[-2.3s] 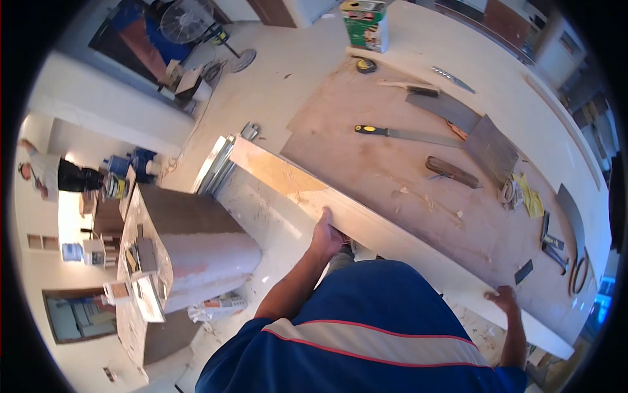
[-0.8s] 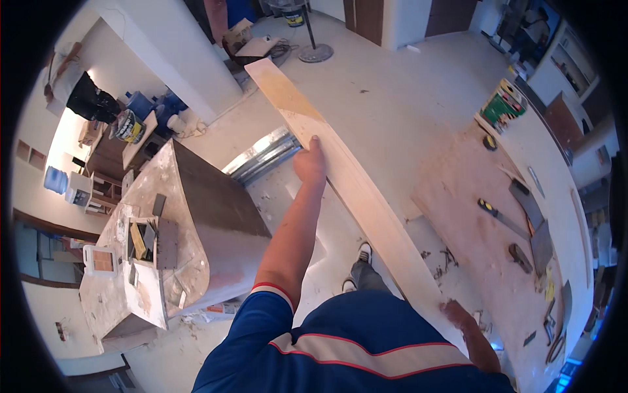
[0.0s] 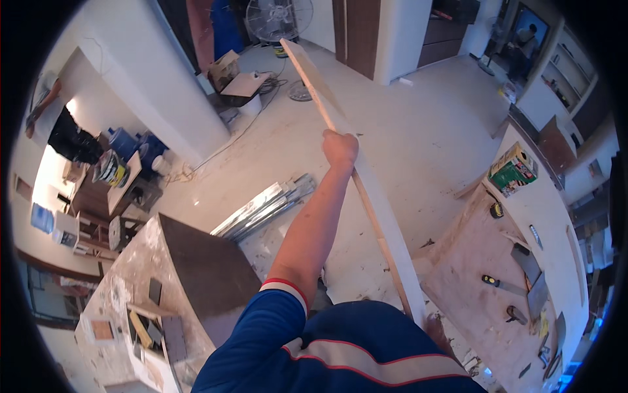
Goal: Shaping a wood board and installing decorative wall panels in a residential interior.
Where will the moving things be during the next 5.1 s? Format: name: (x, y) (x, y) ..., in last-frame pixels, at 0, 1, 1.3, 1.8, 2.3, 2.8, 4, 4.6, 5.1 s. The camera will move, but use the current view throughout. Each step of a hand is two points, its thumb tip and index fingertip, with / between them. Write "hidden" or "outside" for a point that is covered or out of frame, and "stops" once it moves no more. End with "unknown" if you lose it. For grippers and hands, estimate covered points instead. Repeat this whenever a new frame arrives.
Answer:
long wood board with brown laminate face: (367, 187) (397, 88) (394, 64) (379, 41) (366, 21) (356, 6) outside outside outside
left hand: (346, 132)/(335, 132) (404, 36)/(396, 41) (401, 27)/(395, 32) (385, 14)/(380, 19) (371, 1)/(368, 6) outside outside outside outside
right hand: (423, 318)/(420, 322) (403, 218)/(387, 233) (412, 164)/(390, 173) (386, 99)/(381, 111) (373, 69)/(369, 79) (370, 46)/(366, 55) (352, 1)/(350, 6) (344, 1)/(342, 6) outside/(334, 5)

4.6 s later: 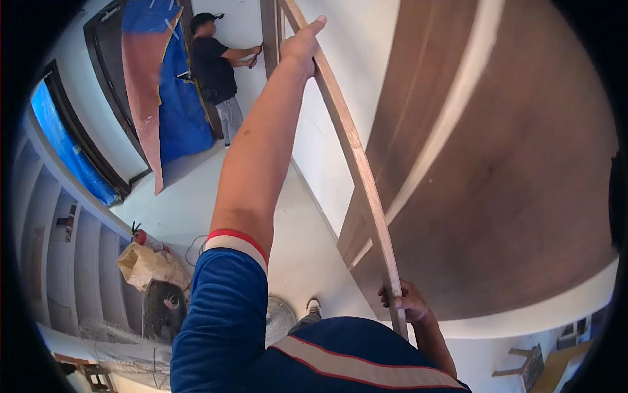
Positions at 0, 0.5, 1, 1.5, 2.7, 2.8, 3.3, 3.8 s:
long wood board with brown laminate face: (355, 152) (333, 107) (309, 80) (288, 48) (302, 7) (301, 2) (297, 12) (284, 2)
left hand: (326, 19)/(314, 33) (310, 17)/(312, 28) (285, 68)/(290, 71) (275, 59)/(301, 63) outside outside outside outside
right hand: (394, 302)/(382, 284) (371, 230)/(362, 218) (330, 165)/(332, 161) (283, 88)/(293, 94) (294, 79)/(303, 84) (292, 73)/(302, 78) (293, 57)/(303, 63) (280, 42)/(289, 47)

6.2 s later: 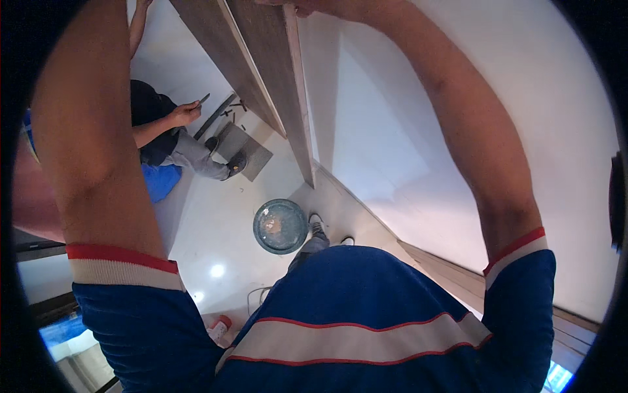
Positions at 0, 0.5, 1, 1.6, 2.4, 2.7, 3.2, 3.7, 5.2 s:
long wood board with brown laminate face: (275, 29) (267, 45) (275, 49) (275, 50) (274, 42) (287, 22) (285, 4) outside (307, 7)
right hand: outside (264, 25)/(293, 14) (282, 30)/(313, 28) (277, 21)/(291, 15) (281, 23)/(308, 18) (284, 7)/(307, 0) outside outside outside

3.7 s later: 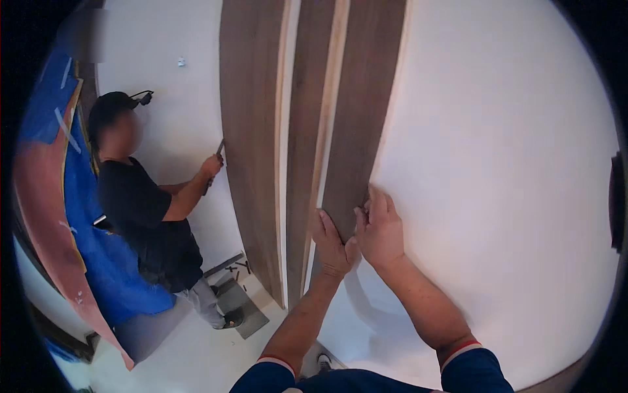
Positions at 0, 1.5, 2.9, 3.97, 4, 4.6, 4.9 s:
long wood board with brown laminate face: (352, 167) (358, 203) (388, 204) (354, 227) stops
left hand: (358, 235)/(322, 209) outside (168, 336)/(163, 333) (189, 320)/(187, 317) (190, 320)/(188, 316) (225, 281)/(235, 273) (219, 276)/(226, 266)
right hand: (361, 210)/(372, 184) (368, 200)/(395, 171) (374, 230)/(410, 191) (352, 225)/(388, 199) (349, 223)/(379, 197) (300, 148)/(348, 137) (302, 151)/(346, 135)

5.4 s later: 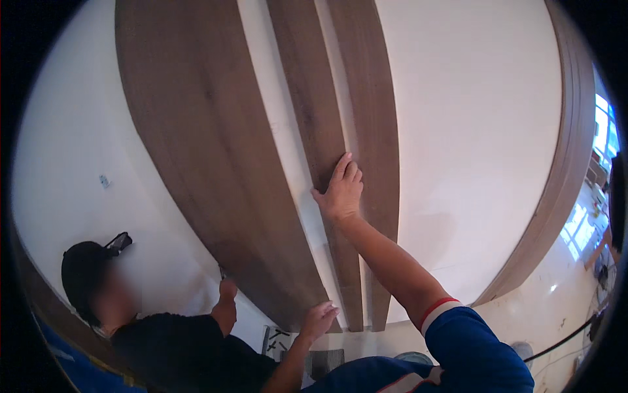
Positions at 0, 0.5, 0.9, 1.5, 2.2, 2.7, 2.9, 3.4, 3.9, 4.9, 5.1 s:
left hand: (337, 308)/(331, 299) (333, 302)/(330, 299) (336, 378)/(327, 378) outside outside outside outside outside outside stops
right hand: (316, 189)/(352, 152) (353, 182)/(386, 149) (392, 282)/(400, 261) outside/(448, 391) outside outside outside outside outside outside outside

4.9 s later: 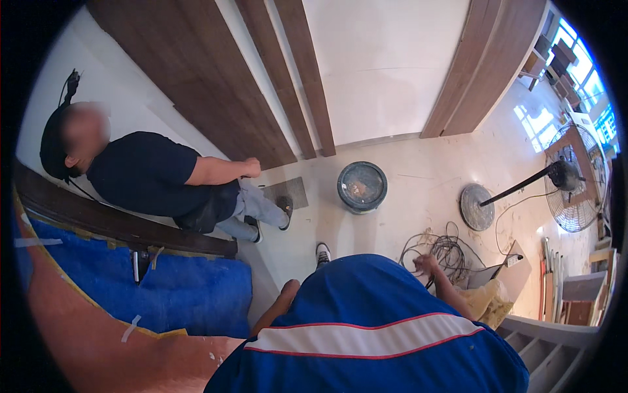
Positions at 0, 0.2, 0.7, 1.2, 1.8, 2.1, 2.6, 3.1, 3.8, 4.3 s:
left hand: (305, 285)/(295, 286) (305, 280)/(296, 280) (302, 279)/(295, 279) (301, 274)/(300, 276) (324, 221)/(336, 218) (332, 228)/(345, 223) (339, 238)/(345, 241) (304, 264)/(299, 257) (326, 306)/(321, 297) (327, 301)/(329, 288)
right hand: (411, 262)/(411, 263) (410, 221)/(406, 221) outside/(225, 350) outside/(201, 289) (341, 231)/(345, 227) (343, 241)/(354, 244) (361, 250)/(361, 256) (356, 345)/(351, 353) (337, 359)/(335, 364) (339, 351)/(339, 357)

